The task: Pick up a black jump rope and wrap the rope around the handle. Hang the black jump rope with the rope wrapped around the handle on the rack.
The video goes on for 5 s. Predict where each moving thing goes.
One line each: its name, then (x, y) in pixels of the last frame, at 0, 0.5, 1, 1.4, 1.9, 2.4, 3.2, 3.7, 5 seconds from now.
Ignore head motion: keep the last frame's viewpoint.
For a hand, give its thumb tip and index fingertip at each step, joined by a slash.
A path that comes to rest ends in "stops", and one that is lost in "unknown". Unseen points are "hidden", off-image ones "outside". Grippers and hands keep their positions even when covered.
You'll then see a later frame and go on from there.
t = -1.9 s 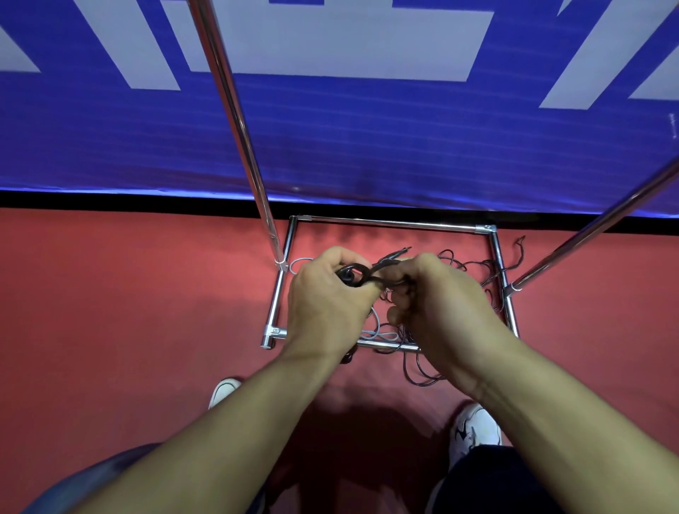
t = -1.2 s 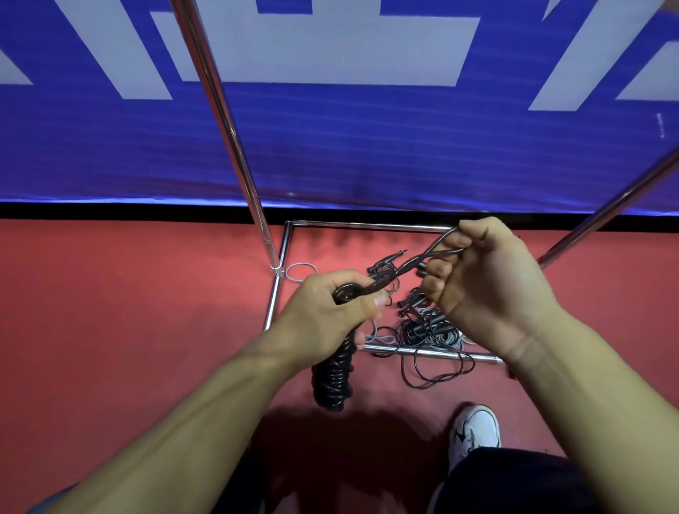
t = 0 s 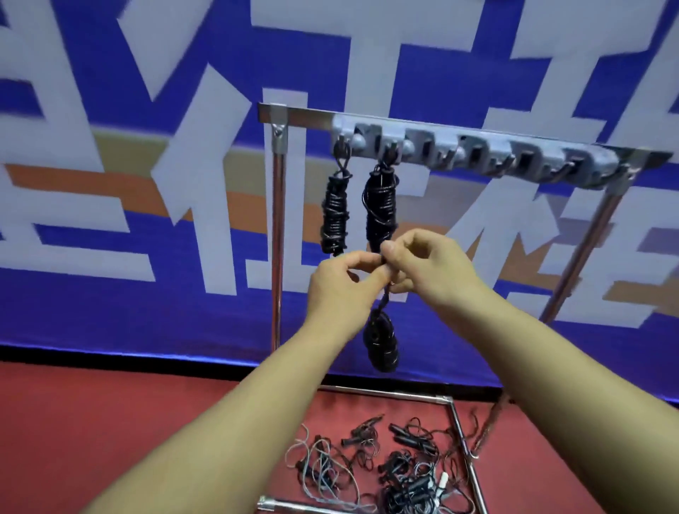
coiled black jump rope: (381, 339) (431, 277) (385, 268) (423, 253) stops
black jump rope with long handles: (362, 436) (362, 436) (362, 436) (362, 436) (362, 436) (346, 415) (351, 370) (396, 290) (366, 398)
left hand: (395, 258)/(389, 262) (426, 145)/(439, 155) (424, 187)/(436, 175) (369, 336)/(378, 326) (330, 447)/(336, 441) (314, 449)/(323, 441) (318, 412)/(332, 403) (341, 325)/(355, 304) (341, 400)/(344, 414)
right hand: (384, 243)/(390, 262) (445, 129)/(445, 134) (465, 168)/(456, 155) (430, 321)/(416, 326) (371, 446)/(367, 457) (355, 436)/(356, 427) (365, 375)/(365, 364) (386, 282)/(388, 269) (390, 387)/(382, 404)

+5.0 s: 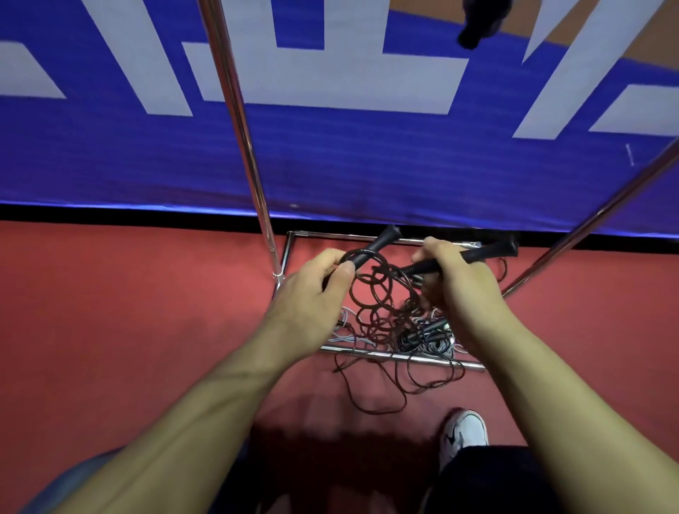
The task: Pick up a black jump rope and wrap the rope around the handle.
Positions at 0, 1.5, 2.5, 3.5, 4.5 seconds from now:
black jump rope with long handles: (395, 270) (372, 259) (361, 280) (359, 286) (374, 275)
left hand: (346, 259)/(351, 279) (345, 266)/(345, 262) (334, 267)/(335, 261) (328, 258)/(334, 256) (307, 241)/(314, 221)
right hand: (427, 239)/(412, 263) (364, 288)/(374, 265) (398, 264)/(390, 275) (379, 266)/(370, 279) (404, 247)/(399, 257)

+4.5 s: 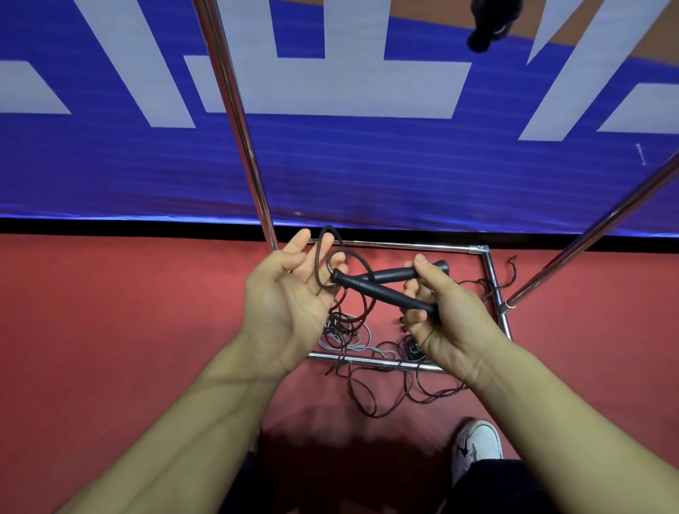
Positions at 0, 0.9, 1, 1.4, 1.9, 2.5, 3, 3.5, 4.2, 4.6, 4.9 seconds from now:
black jump rope with long handles: (380, 286) (378, 293) (379, 289) (331, 257) (390, 327) (320, 331) (148, 336) (320, 377) (321, 361) (363, 356) (347, 299)
left hand: (310, 254)/(317, 232) (341, 254)/(359, 259) (367, 264)/(387, 269) (330, 241)/(349, 236) (368, 294)/(358, 271) (342, 233)/(377, 231) (160, 161)/(199, 137) (338, 283)/(362, 298) (356, 280)/(367, 286) (365, 304)/(377, 333) (320, 284)/(336, 277)
right hand: (410, 257)/(405, 267) (415, 248)/(405, 248) (395, 263)/(401, 236) (369, 296)/(353, 311) (390, 272)/(382, 304) (424, 293)/(411, 281) outside (451, 282)/(447, 293) (408, 283)/(417, 301) (418, 286)/(433, 292) (371, 323)/(371, 331)

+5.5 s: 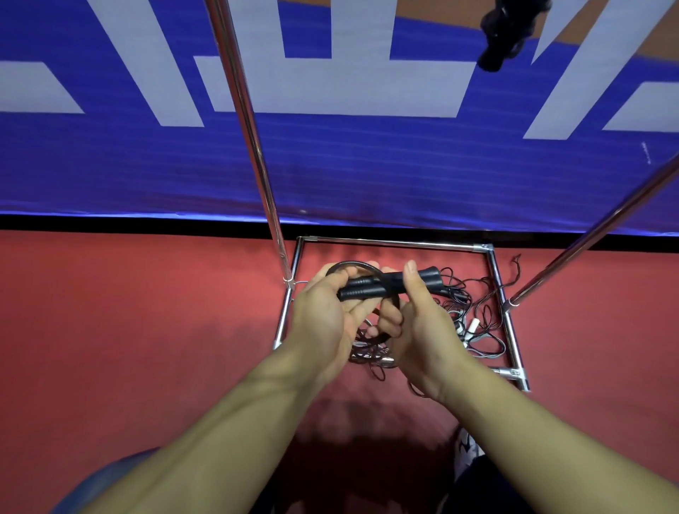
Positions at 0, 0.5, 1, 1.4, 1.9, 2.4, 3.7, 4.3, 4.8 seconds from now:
black jump rope with long handles: (382, 284) (390, 284) (375, 283) (377, 315) (359, 311) (349, 281) (341, 271) (354, 276) (368, 285)
left hand: (349, 274)/(364, 274) (352, 253)/(368, 264) (327, 236)/(345, 277) (349, 256)/(345, 308) (328, 259)/(321, 298) (303, 238)/(317, 275) (292, 236)/(310, 270) (302, 248)/(324, 281) (314, 257)/(337, 291)
right hand: (404, 263)/(365, 273) (399, 265)/(414, 299) (360, 304)/(350, 326) (388, 319)/(386, 317) (396, 300)/(397, 291) (358, 322)/(359, 325) (369, 307)/(381, 307) (395, 272)/(372, 298) (385, 269)/(374, 313)

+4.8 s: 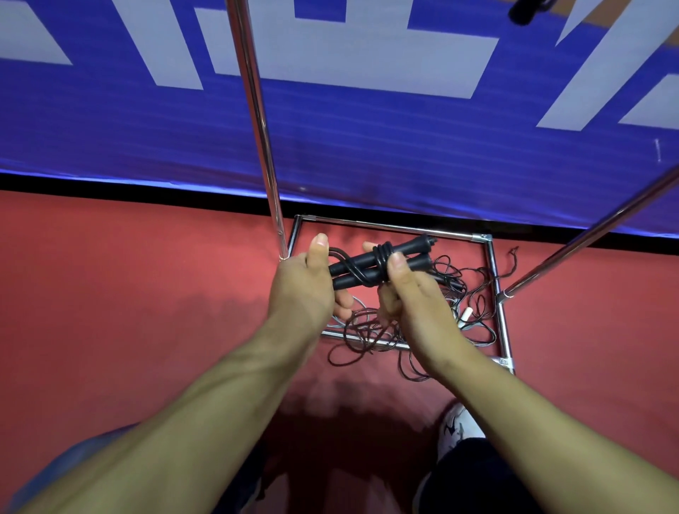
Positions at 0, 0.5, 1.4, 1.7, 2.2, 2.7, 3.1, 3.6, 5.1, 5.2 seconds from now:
black jump rope with long handles: (371, 267) (371, 283) (366, 325) (351, 292) (349, 258) (365, 293) (352, 301) (338, 260) (362, 286) (363, 289)
left hand: (317, 234)/(339, 271) (327, 233)/(335, 278) (347, 266)/(329, 307) (323, 230)/(311, 268) (298, 217)/(315, 255) (328, 235)/(323, 282) (329, 236)/(313, 274) (282, 213)/(299, 252) (311, 246)/(332, 283) (311, 243)/(326, 285)
right hand: (392, 251)/(375, 296) (356, 281)/(387, 349) (381, 287)/(397, 269) (384, 311)/(375, 305) (362, 295)/(358, 299) (396, 303)/(375, 299) (409, 278)/(406, 275) (367, 293)/(359, 290) (373, 277)/(381, 337) (371, 296)/(383, 341)

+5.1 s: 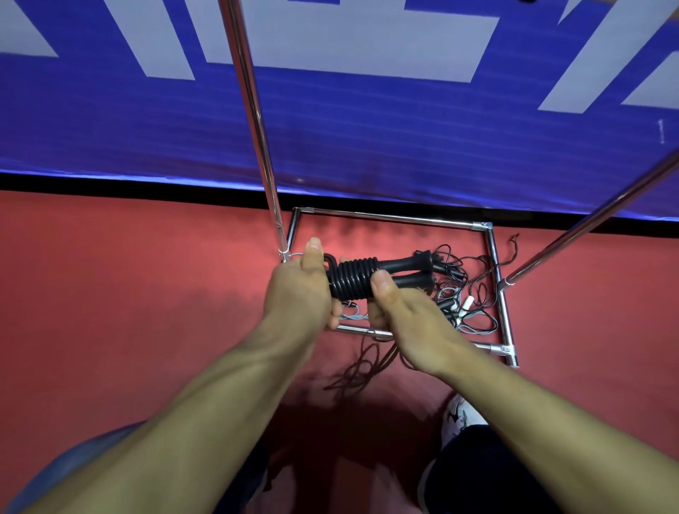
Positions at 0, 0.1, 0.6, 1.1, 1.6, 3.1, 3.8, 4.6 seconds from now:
black jump rope with long handles: (365, 278) (365, 281) (364, 281) (373, 289) (360, 298) (348, 261) (359, 261) (357, 302)
left hand: (311, 238)/(333, 276) (311, 235)/(328, 277) (313, 212)/(334, 258) (330, 217)/(346, 233) (322, 226)/(348, 246) (287, 214)/(317, 227) (298, 224)/(329, 236) (327, 234)/(344, 258)
right hand: (376, 268)/(385, 328) (375, 287)/(388, 332) (366, 287)/(374, 337) (365, 306)/(365, 330) (373, 319)/(364, 312) (377, 283)/(364, 281) (396, 256)/(367, 255) (404, 271)/(389, 255)

